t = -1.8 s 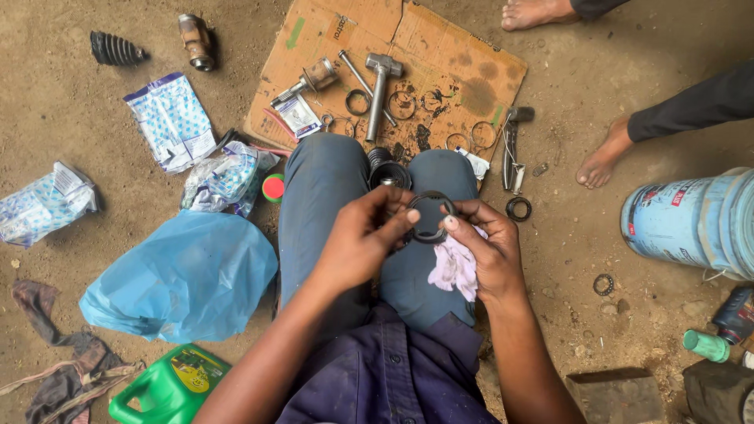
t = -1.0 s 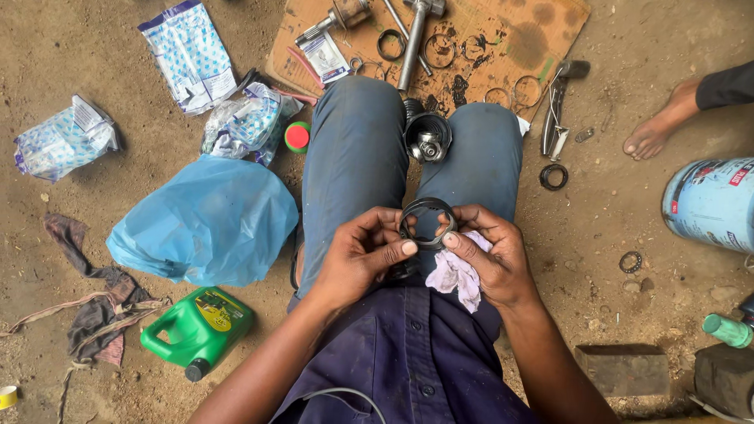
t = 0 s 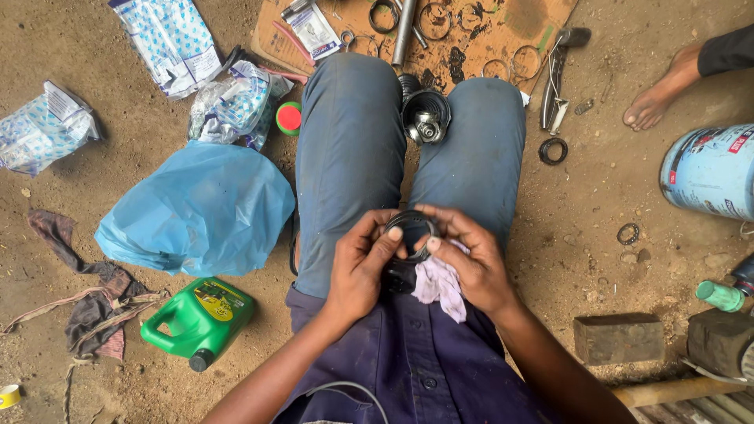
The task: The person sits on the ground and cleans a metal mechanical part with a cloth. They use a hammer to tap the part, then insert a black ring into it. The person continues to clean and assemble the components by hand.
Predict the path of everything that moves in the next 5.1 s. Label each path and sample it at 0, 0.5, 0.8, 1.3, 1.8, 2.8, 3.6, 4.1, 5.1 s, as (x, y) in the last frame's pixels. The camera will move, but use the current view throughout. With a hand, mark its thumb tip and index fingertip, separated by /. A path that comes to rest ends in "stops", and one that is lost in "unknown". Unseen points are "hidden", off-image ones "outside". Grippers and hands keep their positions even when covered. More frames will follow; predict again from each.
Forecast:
pale purple cloth: (439, 285) (434, 283) (432, 280) (420, 294) (421, 305) (431, 273) (422, 280) (428, 274) (431, 256)
black ring: (411, 237) (411, 248) (406, 246) (401, 244) (407, 248) (416, 228) (400, 233) (403, 228) (398, 227)
thick black ring: (398, 279) (398, 279) (398, 279) hidden hidden (379, 311) (391, 297) (388, 282) (376, 297)
left hand: (398, 231)/(407, 220) (400, 215)/(404, 239) (399, 221)/(401, 219) (385, 216)/(386, 219) (389, 216)/(387, 236) (405, 255)/(396, 245) (378, 228)/(393, 222) (380, 219)/(395, 215) (382, 240)/(396, 236)
right hand: (430, 240)/(417, 216) (428, 229)/(425, 226) (420, 228)/(416, 226) (416, 243)/(406, 228) (421, 262)/(410, 239) (429, 228)/(432, 204) (424, 236)/(418, 208) (426, 223)/(416, 205) (412, 235)/(416, 219)

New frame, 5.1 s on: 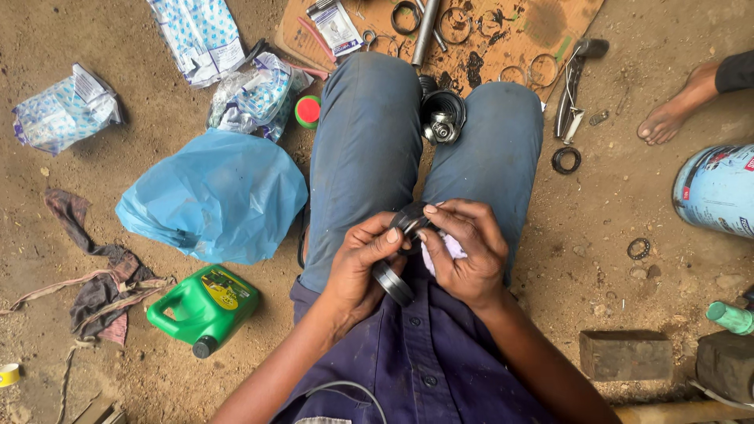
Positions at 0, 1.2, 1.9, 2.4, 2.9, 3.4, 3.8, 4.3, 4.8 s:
pale purple cloth: (443, 251) (540, 147) (504, 224) (530, 238) (514, 247) (550, 189) (564, 191) (585, 195) (611, 199)
black ring: (411, 220) hidden hidden hidden hidden hidden hidden (523, 113) hidden
thick black ring: (392, 284) (354, 188) (471, 159) (452, 149) (487, 198) (555, 148) hidden hidden hidden
thin grey retaining ring: hidden hidden (492, 179) (531, 183) (522, 183) hidden hidden hidden (636, 141)
dark metal band ring: (405, 18) (405, 18) (405, 18) (405, 18) (405, 18) (405, 18) (405, 18) outside outside
left hand: (395, 232)/(409, 229) (371, 228)/(370, 164) (480, 190)/(480, 118) (421, 147)/(467, 107) (486, 203)/(502, 161) (428, 131)/(430, 59) (316, 68)/(311, 52) (421, 14)/outside outside
right hand: (425, 230)/(431, 213) (545, 117)/(552, 113) (510, 173)/(515, 155) (558, 189)/(574, 157) (517, 200)/(512, 193) (568, 155)/(567, 157) (534, 152)/(538, 155) (527, 282)/(542, 274) (629, 168)/(647, 169)

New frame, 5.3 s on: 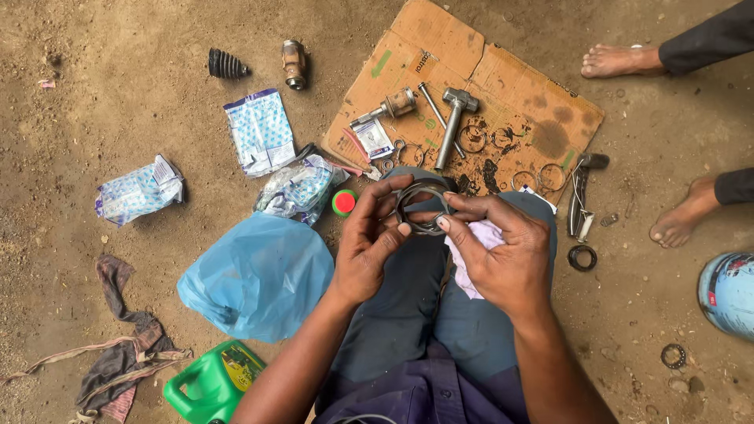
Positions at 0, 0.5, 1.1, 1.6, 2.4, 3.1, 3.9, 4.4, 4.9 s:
pale purple cloth: (471, 253) (477, 259) (464, 289) (467, 303) (500, 281) (482, 240) stops
thin grey retaining ring: (424, 210) (431, 242) (423, 236) (432, 251) (479, 230) hidden hidden hidden hidden
dark metal band ring: (422, 205) (429, 239) (422, 234) (431, 249) hidden hidden hidden hidden hidden
axle shaft with joint and rubber boots: (466, 225) (466, 225) (466, 225) (466, 225) (474, 223) (480, 191) (483, 187) (482, 180) (475, 183)
left hand: (408, 231)/(407, 179) (413, 248)/(429, 206) (412, 228)/(419, 199) (434, 262)/(435, 217) (450, 227)/(483, 202) (476, 222)/(497, 171) (482, 205)/(502, 166) (477, 174)/(480, 162) (468, 165)/(474, 171)
right hand: (443, 221)/(451, 198) (450, 238)/(447, 224) (442, 240)/(434, 230) (451, 257)/(442, 246) (492, 236)/(504, 214) (493, 202)/(500, 178) (486, 204)/(499, 192) (484, 197)/(497, 176) (481, 201)/(492, 185)

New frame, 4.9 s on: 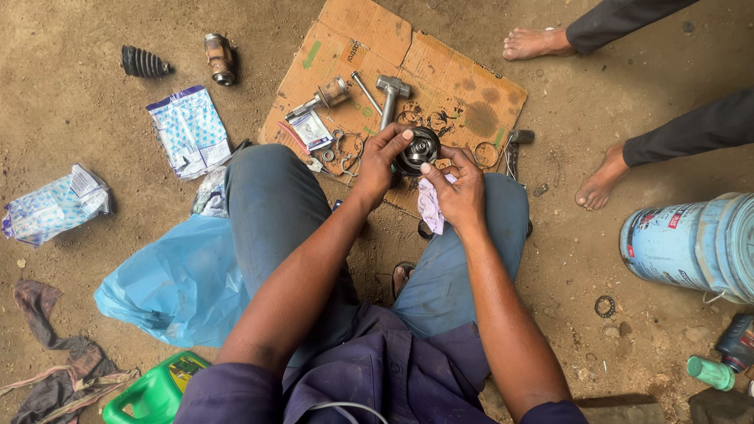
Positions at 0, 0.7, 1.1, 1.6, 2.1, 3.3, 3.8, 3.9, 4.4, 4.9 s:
pale purple cloth: (431, 204) (433, 197) (443, 195) (452, 200) (444, 186) (421, 203) (419, 200) (419, 200) (417, 197) (433, 200)
thin grey retaining ring: hidden hidden hidden hidden hidden (397, 174) (405, 177) (406, 177) (398, 162) (411, 158)
axle shaft with joint and rubber boots: (417, 151) (418, 154) (414, 157) (409, 161) (405, 162) (397, 144) (401, 142) (402, 142) (386, 135) (406, 143)
left hand: (408, 133)/(415, 140) (402, 131)/(413, 113) (424, 187)/(419, 127) (423, 184)/(415, 133) (415, 185)/(411, 135) (417, 167)/(392, 119) (413, 166)/(401, 114) (413, 168)/(401, 115) (408, 153)/(375, 104) (413, 169)/(399, 115)
right hand: (424, 167)/(433, 151) (438, 150)/(433, 147) (435, 153)/(436, 130) (431, 168)/(425, 129) (420, 146)/(423, 140) (414, 184)/(413, 176) (424, 190)/(416, 186) (424, 187)/(420, 185) (393, 191)/(401, 172) (405, 174)/(425, 147)

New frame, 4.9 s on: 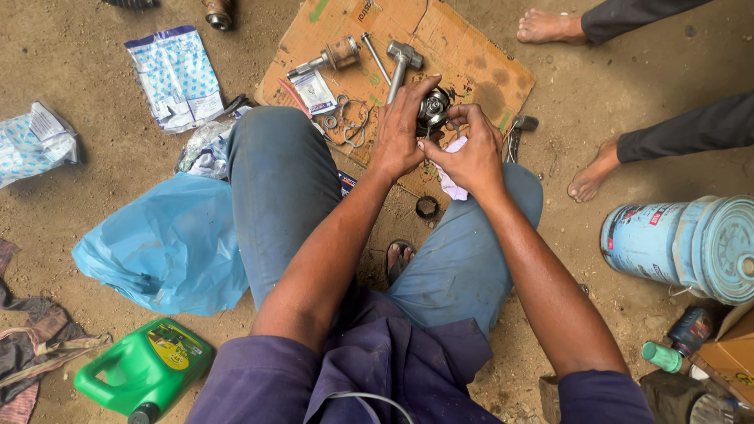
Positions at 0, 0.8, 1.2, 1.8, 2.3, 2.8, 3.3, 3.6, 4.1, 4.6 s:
pale purple cloth: (452, 174) (471, 164) (476, 161) (463, 175) (455, 173) (453, 177) (451, 174) (453, 177) (466, 178) (477, 174)
axle shaft with joint and rubber boots: (432, 111) (437, 119) (440, 125) (438, 121) (439, 118) (434, 120) (438, 120) (434, 122) (445, 124) (452, 136)
left hand: (435, 139)/(434, 78) (435, 141)/(433, 79) (442, 146)/(439, 90) (438, 147)/(436, 96) (453, 144)/(436, 95) (448, 144)/(434, 96) (456, 144)/(445, 102) (446, 151)/(439, 101) (457, 153)/(444, 102) (448, 159)/(472, 114)
right hand: (427, 143)/(453, 118) (453, 115)/(461, 103) (461, 120)/(463, 113) (456, 130)/(458, 118) (456, 127)/(458, 116) (455, 129)/(457, 129) (455, 132)/(461, 133) (452, 137)/(453, 125) (475, 123)/(472, 134) (478, 125)/(484, 141)

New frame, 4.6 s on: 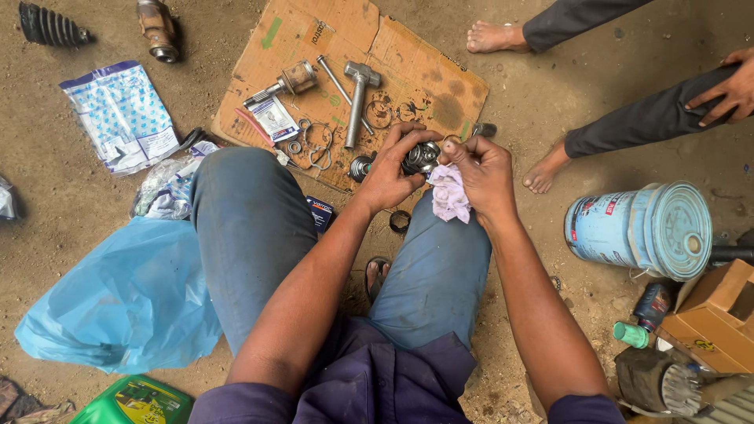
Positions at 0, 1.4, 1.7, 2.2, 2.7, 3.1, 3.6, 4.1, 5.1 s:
pale purple cloth: (449, 193) (464, 202) (459, 197) (463, 197) (464, 191) (464, 187) (461, 182) (454, 181) (460, 178)
thin grey retaining ring: hidden (438, 175) (439, 169) (432, 171) (432, 168) (433, 160) (425, 152) (424, 156) (429, 161)
left hand: (419, 180)/(437, 136) (428, 196)/(443, 137) (433, 187)/(437, 143) (418, 175)/(413, 143) (421, 178)/(420, 127) (421, 183)/(422, 131) (420, 185)/(425, 132) (417, 182)/(424, 132) (421, 191)/(429, 134)
right hand: (445, 146)/(451, 160) (461, 179)/(454, 170) (454, 168)/(457, 164) (461, 170)/(455, 168) (455, 160)/(459, 161) (450, 158)/(459, 151) (440, 158)/(451, 146) (433, 145)/(449, 140) (439, 144)/(429, 139)

